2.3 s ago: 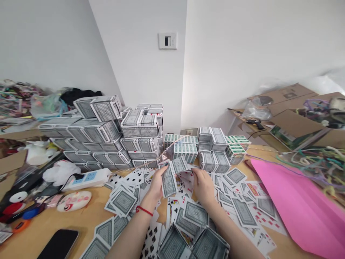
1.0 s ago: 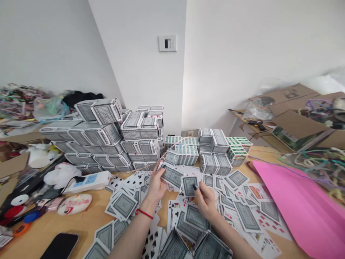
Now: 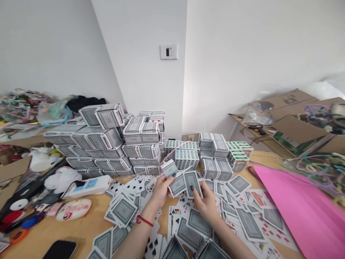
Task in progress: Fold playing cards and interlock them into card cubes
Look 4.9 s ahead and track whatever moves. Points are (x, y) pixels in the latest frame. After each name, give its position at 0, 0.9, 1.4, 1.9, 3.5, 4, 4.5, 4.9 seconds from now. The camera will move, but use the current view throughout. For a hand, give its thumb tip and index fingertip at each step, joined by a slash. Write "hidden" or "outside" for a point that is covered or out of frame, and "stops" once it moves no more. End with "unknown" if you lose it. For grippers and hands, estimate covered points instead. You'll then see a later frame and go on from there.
interlocked folded playing cards: (175, 177) (172, 171) (172, 170) (174, 172) (179, 176) (179, 175) (180, 176) (181, 177)
red diamonds playing card: (192, 183) (192, 180) (192, 186) (188, 192) (188, 190) (190, 187) stops
left hand: (175, 177)/(176, 174) (171, 175)/(169, 171) (171, 175)/(170, 170) (174, 176)/(172, 169) (178, 178)/(178, 177) stops
right hand: (194, 189)/(195, 192) (194, 187)/(197, 176) (196, 188)/(193, 180) (193, 187)/(187, 185) (190, 187)/(192, 195) (192, 185)/(190, 187) (193, 184)/(195, 192) (192, 184)/(191, 190)

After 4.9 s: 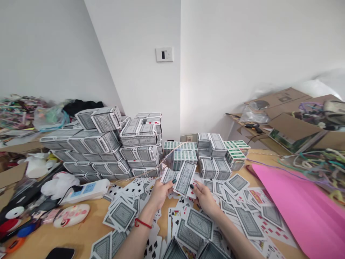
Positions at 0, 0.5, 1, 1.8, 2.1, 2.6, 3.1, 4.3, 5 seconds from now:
left hand: (176, 182)/(176, 179) (177, 181)/(176, 177) (167, 174)/(171, 175) (178, 188)/(177, 174) (178, 187)/(177, 174) (180, 188)/(179, 175) (181, 189)/(179, 175) (182, 193)/(181, 177) (179, 183)/(177, 186)
right hand: (190, 184)/(190, 191) (192, 183)/(188, 185) (186, 192)/(187, 196) (192, 188)/(193, 190) (191, 189)/(192, 189) (193, 190)/(194, 188) (193, 182)/(191, 190) (196, 181)/(188, 190) (188, 186)/(191, 196)

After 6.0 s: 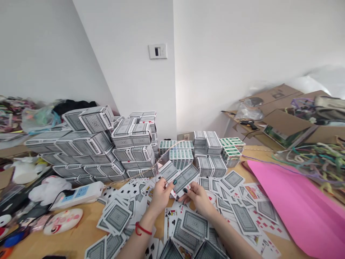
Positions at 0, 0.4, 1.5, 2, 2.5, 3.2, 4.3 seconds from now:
left hand: (175, 182)/(173, 185) (175, 182)/(175, 183) (173, 182)/(173, 178) (173, 182)/(173, 179) (173, 183)/(174, 177) (172, 182)/(172, 178) (176, 183)/(175, 177)

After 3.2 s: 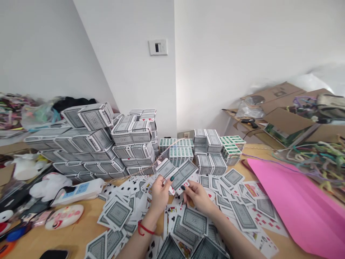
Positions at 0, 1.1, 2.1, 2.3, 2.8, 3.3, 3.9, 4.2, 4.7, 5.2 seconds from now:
interlocked folded playing cards: (177, 173) (180, 173) (181, 173) (181, 173) (179, 172) (170, 172) (165, 172) stops
red diamonds playing card: (182, 187) (183, 189) (186, 185) (185, 185) (184, 184) (185, 182) (189, 179) (189, 176) (190, 175) (188, 179)
left hand: (172, 179)/(172, 175) (176, 180)/(175, 175) (183, 187)/(179, 180) (183, 188)/(180, 178) (176, 180)/(175, 181) (167, 177)/(165, 173) (166, 176)/(161, 167) (165, 176)/(162, 168) (167, 176)/(164, 171) (168, 178)/(167, 171)
right hand: (183, 186)/(186, 194) (183, 190)/(183, 194) (185, 183)/(191, 187) (188, 181)/(192, 190) (189, 182)/(189, 186) (184, 185)/(185, 174) (193, 179)/(195, 168) (195, 177)/(194, 179) (197, 177)/(195, 183) (193, 177)/(192, 185)

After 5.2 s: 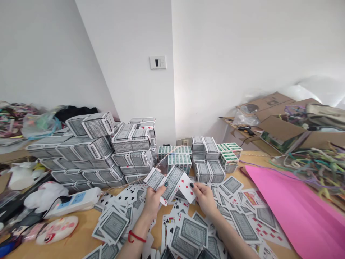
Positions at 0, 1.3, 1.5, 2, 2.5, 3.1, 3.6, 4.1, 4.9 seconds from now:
interlocked folded playing cards: (165, 182) (172, 187) (180, 197) (177, 204) (177, 207) stops
left hand: (166, 186)/(166, 179) (172, 196)/(173, 181) (170, 200)/(176, 184) (174, 191)/(179, 186) (174, 194)/(179, 190) (175, 194)/(178, 189) (176, 192)/(179, 190) (175, 192)/(177, 188) (177, 199)/(179, 189)
right hand: (192, 185)/(191, 194) (191, 184)/(190, 186) (192, 185)/(191, 185) (188, 187)/(187, 187) (190, 184)/(188, 189) (190, 184)/(191, 190) (188, 186)/(192, 192) (189, 186)/(192, 194) (188, 188)/(191, 196)

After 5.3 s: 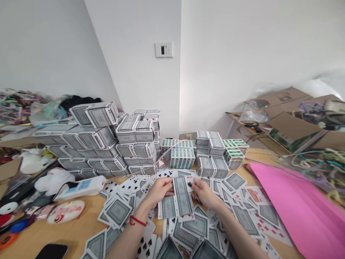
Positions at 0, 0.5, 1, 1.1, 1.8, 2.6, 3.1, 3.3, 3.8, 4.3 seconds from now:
interlocked folded playing cards: (176, 200) (176, 200) (175, 197) (175, 197) (177, 201) (180, 206) (176, 207) (176, 204) (179, 205) (176, 210)
left hand: (177, 184)/(181, 183) (175, 184)/(180, 182) (174, 182)/(174, 185) (174, 182)/(174, 185) (177, 183)/(180, 185) (181, 187)/(183, 192) (179, 187)/(181, 190) (179, 186)/(181, 188) (179, 187)/(181, 175) (179, 189)/(183, 180)
right hand: (189, 182)/(193, 192) (188, 182)/(192, 190) (191, 180)/(189, 182) (191, 181)/(188, 183) (185, 185)/(183, 189) (187, 180)/(193, 189) unknown

